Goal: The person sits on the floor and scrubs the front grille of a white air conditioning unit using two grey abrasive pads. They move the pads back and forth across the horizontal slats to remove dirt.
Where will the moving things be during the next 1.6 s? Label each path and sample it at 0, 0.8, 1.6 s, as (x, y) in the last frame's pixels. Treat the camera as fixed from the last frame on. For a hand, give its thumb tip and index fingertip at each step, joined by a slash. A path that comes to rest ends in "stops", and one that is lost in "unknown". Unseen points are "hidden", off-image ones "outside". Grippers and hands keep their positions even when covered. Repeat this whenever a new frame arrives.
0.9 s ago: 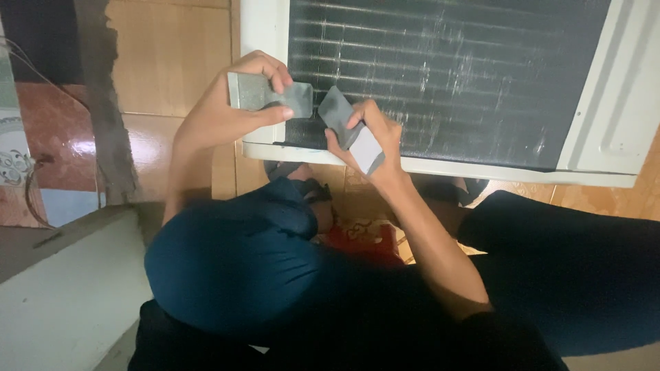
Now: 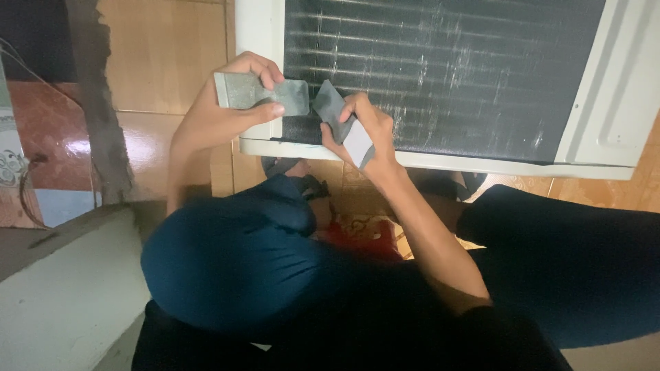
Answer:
grey abrasive pad with white patch: (343, 124) (323, 113) (308, 84)
right hand: (326, 129)/(344, 118) (317, 121)/(319, 97) (316, 104)/(309, 67)

